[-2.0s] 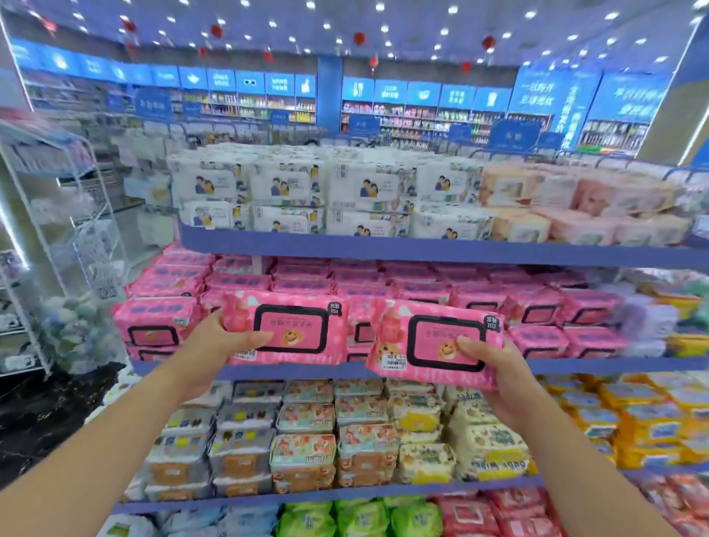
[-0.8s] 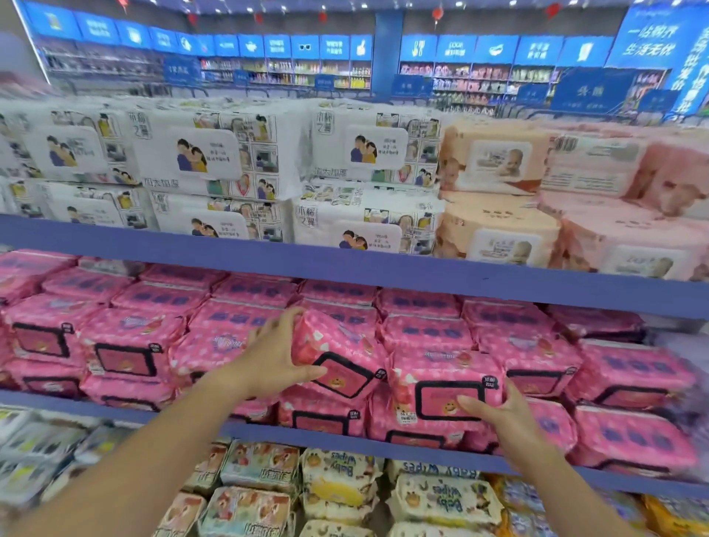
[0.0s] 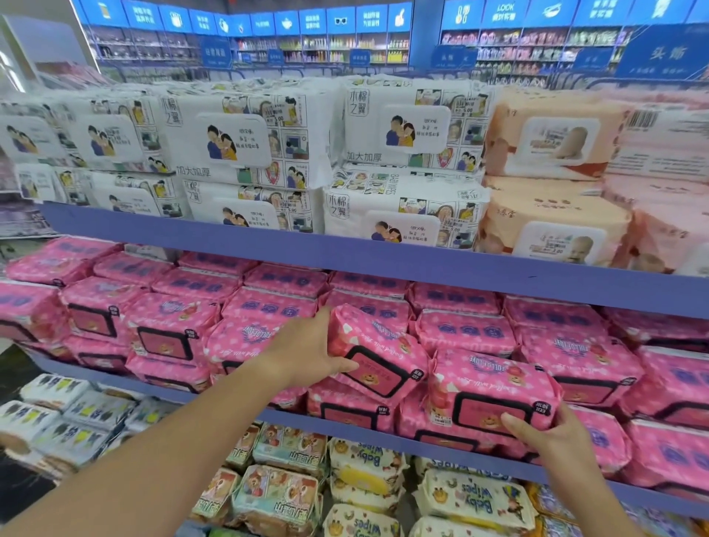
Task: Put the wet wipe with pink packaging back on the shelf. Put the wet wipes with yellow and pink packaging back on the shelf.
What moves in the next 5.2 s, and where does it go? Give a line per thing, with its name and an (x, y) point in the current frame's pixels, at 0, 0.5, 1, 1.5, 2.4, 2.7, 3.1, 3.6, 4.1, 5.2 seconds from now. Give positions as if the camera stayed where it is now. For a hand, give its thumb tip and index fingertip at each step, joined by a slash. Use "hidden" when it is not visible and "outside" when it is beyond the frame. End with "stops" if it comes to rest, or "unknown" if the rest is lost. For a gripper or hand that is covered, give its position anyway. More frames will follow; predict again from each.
hot pink wipes pack with black-rimmed lid: (377, 354) (373, 363) (356, 359) stops
hot pink wipes pack with black-rimmed lid: (493, 397) (476, 388) (459, 380) (453, 373) stops
left hand: (357, 362)/(334, 316) (355, 374)/(369, 324) (344, 371)/(345, 343) (353, 387)/(353, 355) outside outside outside outside outside outside
right hand: (494, 415)/(513, 398) (481, 402)/(531, 370) (465, 399)/(526, 382) (474, 412)/(513, 405) outside outside outside outside outside outside

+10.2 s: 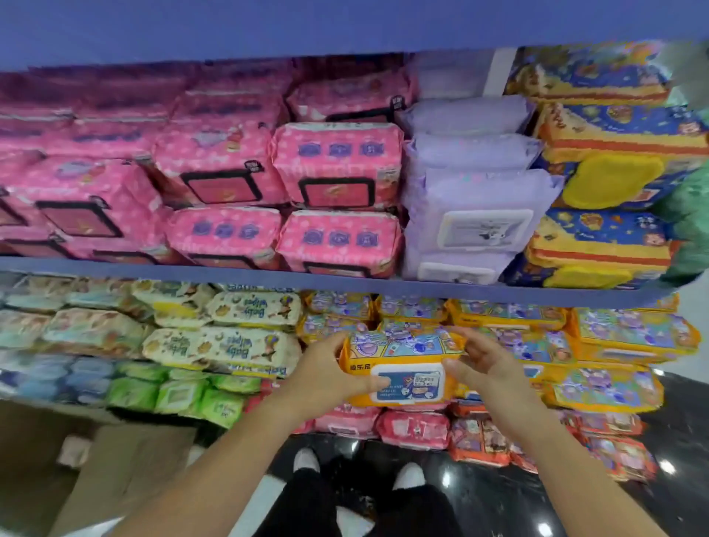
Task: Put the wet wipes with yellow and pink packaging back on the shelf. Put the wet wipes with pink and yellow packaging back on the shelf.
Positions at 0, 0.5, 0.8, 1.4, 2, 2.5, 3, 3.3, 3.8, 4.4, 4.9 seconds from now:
small yellow wipes pack: (403, 368) (337, 360) (338, 357) (330, 362) (322, 367) (322, 367) hidden hidden hidden hidden hidden
large yellow wipes pack: hidden hidden hidden hidden hidden hidden (152, 464) (152, 464) (152, 464) (150, 464) (133, 490)
left hand: (386, 384)/(370, 344) (320, 376)/(315, 338) (320, 364)/(317, 332) (318, 371)/(311, 335) (248, 377)/(264, 365) outside/(10, 489) outside outside outside (76, 446)/(72, 445) (82, 448)/(80, 445)
right hand: (442, 364)/(445, 329) (356, 372)/(360, 341) (358, 371)/(361, 348) (345, 367)/(366, 350) (315, 392)/(342, 373) (89, 472)/(128, 436) outside outside (40, 435)/(64, 434) (146, 447)/(171, 452) (141, 444)/(165, 455)

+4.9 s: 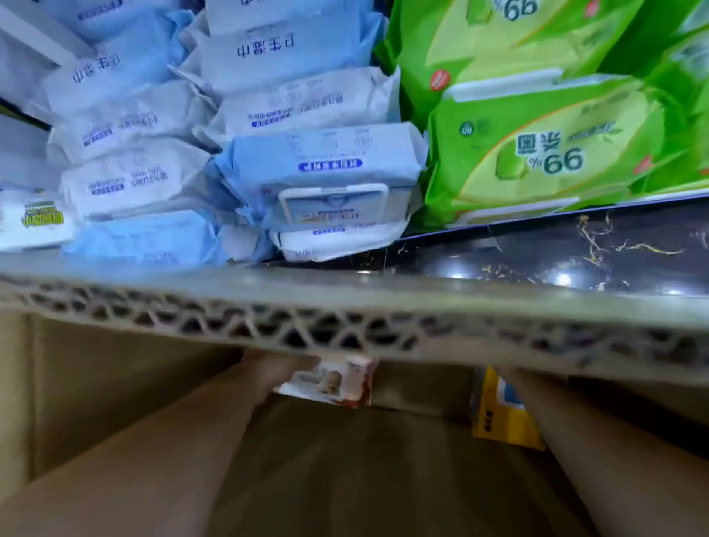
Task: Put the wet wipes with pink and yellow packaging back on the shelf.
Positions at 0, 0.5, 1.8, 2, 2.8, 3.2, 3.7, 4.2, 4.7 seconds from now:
peach baby wipes pack: (327, 379) (356, 372) outside hidden hidden hidden hidden hidden hidden
large yellow wipes pack: (507, 407) (463, 369) hidden hidden hidden hidden hidden hidden hidden
left hand: (324, 358)/(293, 352) (347, 385)/(321, 365) unknown
right hand: (459, 313)/(500, 322) (450, 340)/(511, 332) unknown

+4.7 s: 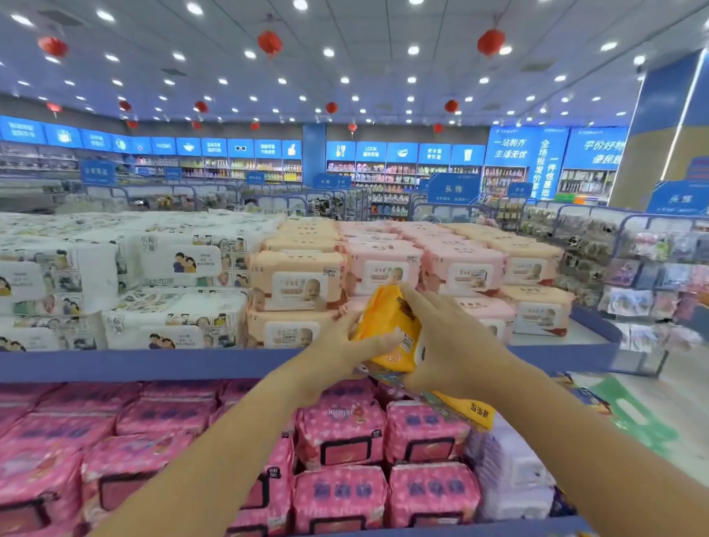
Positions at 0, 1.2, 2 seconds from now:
large yellow wipes pack: (415, 354) (676, 534) outside
left hand: (402, 333)/(383, 316) outside/(594, 496) outside
right hand: (397, 377)/(400, 278) outside/(686, 506) outside

